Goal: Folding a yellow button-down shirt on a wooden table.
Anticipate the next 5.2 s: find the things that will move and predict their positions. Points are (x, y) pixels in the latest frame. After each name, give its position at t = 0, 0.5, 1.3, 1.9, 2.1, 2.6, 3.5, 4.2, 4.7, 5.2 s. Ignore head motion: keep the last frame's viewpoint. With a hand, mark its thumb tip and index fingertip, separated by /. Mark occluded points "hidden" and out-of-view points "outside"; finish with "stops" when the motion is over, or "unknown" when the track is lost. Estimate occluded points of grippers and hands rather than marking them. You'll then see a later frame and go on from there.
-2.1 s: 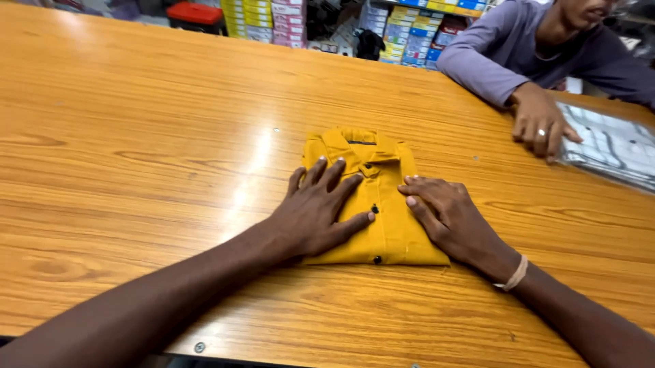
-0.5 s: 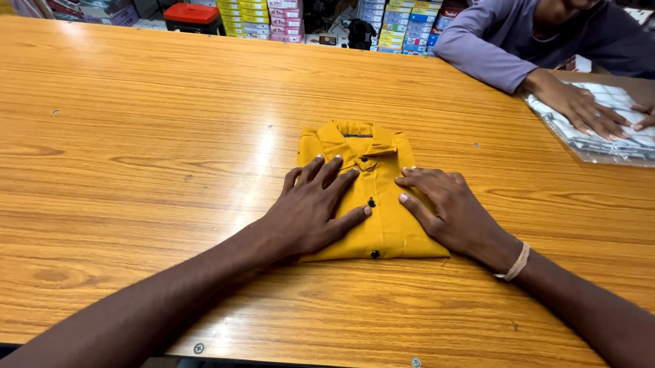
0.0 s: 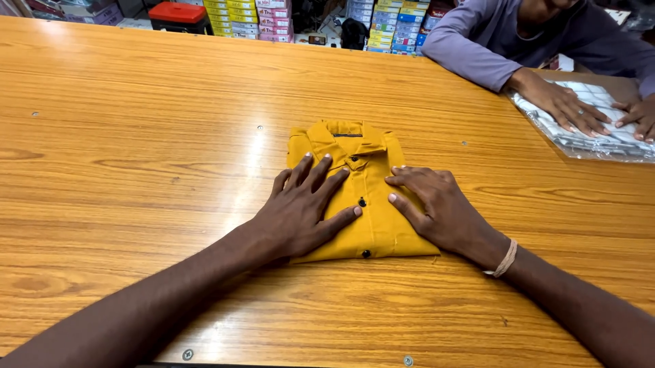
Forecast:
yellow button-down shirt: (357, 192) (351, 194) (355, 199) (356, 198) (358, 193) (358, 188) (379, 166) (366, 119) (377, 128) (370, 152)
left hand: (356, 213)/(341, 168) (364, 221)/(341, 168) (366, 222)/(345, 170) (366, 222)/(339, 165) (378, 250)/(369, 176) (377, 258)/(381, 206) (363, 193)/(370, 167) (288, 97)/(307, 101) (288, 97)/(305, 101) (306, 134)/(295, 150)
right hand: (394, 201)/(390, 182) (365, 230)/(358, 177) (373, 226)/(366, 171) (384, 210)/(386, 170) (385, 207)/(388, 169) (402, 183)/(383, 173) (415, 194)/(407, 162) (426, 170)/(426, 146) (458, 142)/(456, 123) (474, 141)/(477, 108)

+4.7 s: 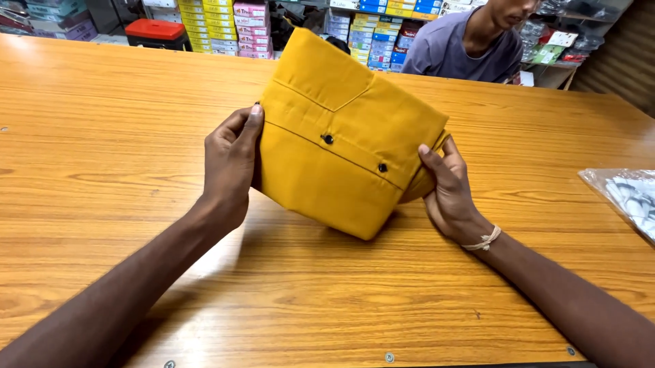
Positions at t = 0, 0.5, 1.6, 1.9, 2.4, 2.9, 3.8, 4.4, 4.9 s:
yellow button-down shirt: (346, 137) (341, 160) (335, 182) (312, 180) (300, 177) (299, 172) (305, 182) stops
left hand: (257, 108)/(274, 112) (278, 143)/(269, 160) (328, 216)/(327, 157) (347, 240)/(360, 194) (326, 240)/(341, 200) (336, 237)/(338, 207) (324, 242)/(329, 183) (334, 248)/(322, 177) (335, 245)/(322, 177)
right hand: (424, 149)/(423, 131) (437, 148)/(441, 116) (401, 169)/(403, 142) (403, 167)/(395, 145) (411, 162)/(404, 161) (372, 198)/(364, 183) (361, 211)/(359, 175) (354, 233)/(352, 185) (356, 231)/(349, 183)

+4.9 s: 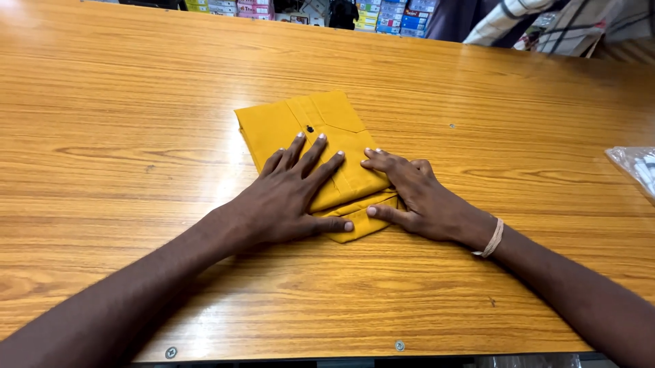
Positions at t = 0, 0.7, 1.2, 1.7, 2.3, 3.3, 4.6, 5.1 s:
yellow button-down shirt: (320, 162) (321, 162) (321, 165) (322, 162) (320, 163) (319, 162) (367, 145) (358, 136)
left hand: (349, 226)/(337, 154) (348, 226)/(337, 156) (347, 227)/(338, 157) (347, 227)/(337, 156) (334, 219)/(335, 158) (324, 216)/(338, 167) (328, 140)/(330, 135) (258, 84)/(280, 81)
right hand: (370, 213)/(364, 162) (368, 213)/(363, 163) (370, 214)/(365, 165) (369, 214)/(364, 163) (369, 219)/(363, 167) (370, 223)/(360, 175) (404, 167)/(433, 128) (446, 137)/(414, 142)

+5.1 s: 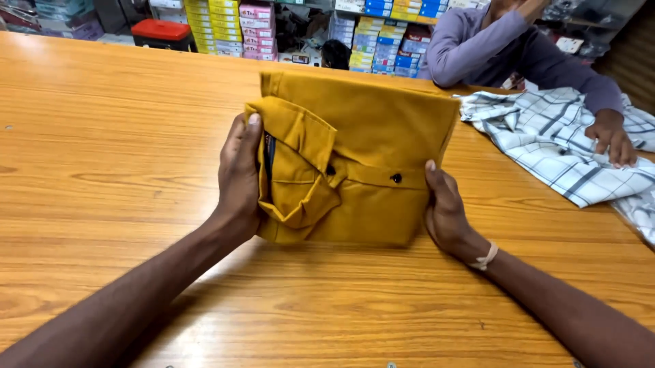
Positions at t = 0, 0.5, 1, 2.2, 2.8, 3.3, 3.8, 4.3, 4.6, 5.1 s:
yellow button-down shirt: (348, 162) (333, 201) (335, 196) (323, 239) (319, 238) (322, 239) (322, 242) (322, 240) (322, 239) (329, 226)
left hand: (253, 117)/(275, 113) (286, 174)/(260, 125) (290, 169)/(274, 88) (320, 208)/(325, 179) (339, 226)/(338, 188) (319, 210)/(328, 191) (319, 211)/(321, 197) (322, 207)/(317, 199) (319, 207)/(317, 199) (339, 237)/(336, 194)
right hand: (432, 161)/(403, 166) (392, 182)/(402, 150) (363, 239)/(364, 209) (350, 256)/(334, 209) (347, 266)/(340, 208) (347, 266)/(339, 209) (346, 263)/(340, 208) (346, 262)/(340, 208) (347, 262)/(339, 208) (345, 248)/(346, 199)

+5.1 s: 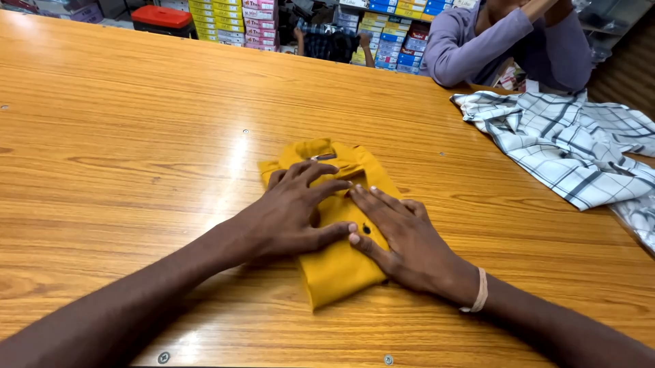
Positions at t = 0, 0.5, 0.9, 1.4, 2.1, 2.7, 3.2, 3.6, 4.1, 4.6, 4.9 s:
yellow button-down shirt: (336, 219) (345, 205) (342, 203) (342, 196) (343, 195) (346, 194) (345, 194) (345, 192) stops
left hand: (345, 230)/(343, 188) (344, 238)/(336, 180) (350, 238)/(351, 181) (351, 270)/(356, 199) (347, 268)/(353, 197) (348, 266)/(351, 197) (346, 267)/(349, 198) (346, 266)/(350, 197) (349, 265)/(351, 196) (350, 261)/(352, 195) (349, 251)/(351, 199)
right hand: (351, 241)/(352, 193) (365, 223)/(367, 180) (372, 203)/(389, 155) (369, 207)/(377, 168) (367, 216)/(367, 177) (359, 233)/(362, 183) (362, 228)/(365, 181) (363, 226)/(365, 179) (363, 226)/(363, 180) (366, 223)/(367, 179) (367, 223)/(366, 179)

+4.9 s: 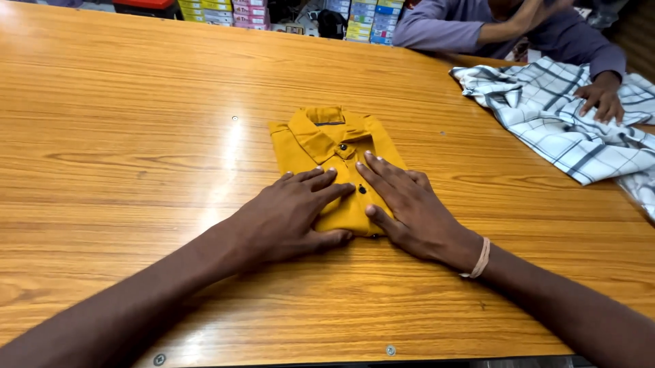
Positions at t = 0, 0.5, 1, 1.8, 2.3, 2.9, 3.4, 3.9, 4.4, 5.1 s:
yellow button-down shirt: (341, 174) (344, 164) (350, 151) (342, 160) (339, 173) (335, 177) (348, 230) (346, 244) (362, 251) (363, 236)
left hand: (348, 238)/(348, 184) (347, 196)/(339, 177) (298, 129)/(286, 115) (297, 126)/(293, 109) (294, 163)/(263, 93) (296, 160)/(271, 122) (316, 192)/(291, 175) (314, 182)/(314, 155) (351, 239)/(333, 171) (331, 207)/(312, 154)
right hand: (365, 208)/(363, 163) (372, 215)/(359, 174) (394, 181)/(402, 190) (414, 146)/(396, 145) (397, 169)/(411, 144) (380, 191)/(383, 161) (396, 240)/(391, 244) (367, 223)/(366, 198) (358, 222)/(346, 174) (375, 192)/(373, 159)

